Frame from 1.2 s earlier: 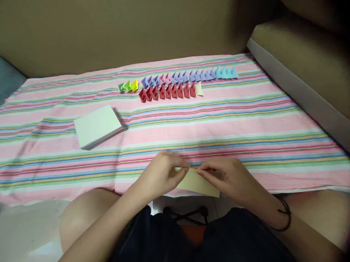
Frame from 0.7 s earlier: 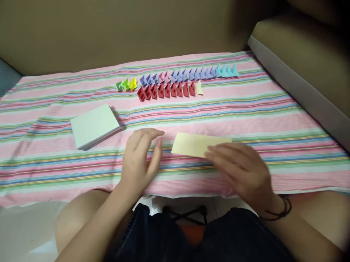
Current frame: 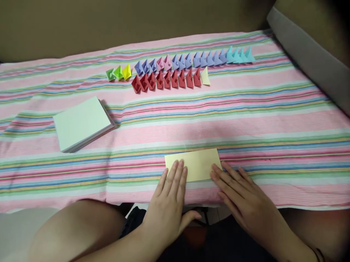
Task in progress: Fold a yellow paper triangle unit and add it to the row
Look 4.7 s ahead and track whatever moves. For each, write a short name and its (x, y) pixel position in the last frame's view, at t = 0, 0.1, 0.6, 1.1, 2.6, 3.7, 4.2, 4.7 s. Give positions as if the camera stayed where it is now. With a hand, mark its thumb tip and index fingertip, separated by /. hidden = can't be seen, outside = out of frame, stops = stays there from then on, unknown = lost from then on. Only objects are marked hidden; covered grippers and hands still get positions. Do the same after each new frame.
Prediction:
pale yellow paper sheet: (193, 165) (193, 166) (193, 166) (199, 152) (200, 163) (199, 158) stops
left hand: (203, 212)/(187, 169) (195, 203)/(183, 167) (184, 182)/(181, 149) (184, 169)/(179, 154) (210, 209)/(206, 161) (175, 163)/(172, 153) (205, 194)/(207, 171) (204, 195)/(205, 169)
right hand: (224, 191)/(211, 173) (229, 190)/(218, 170) (213, 168)/(206, 144) (223, 152)/(219, 152) (217, 147)/(209, 138) (225, 161)/(230, 170) (224, 164)/(219, 149) (215, 178)/(206, 162)

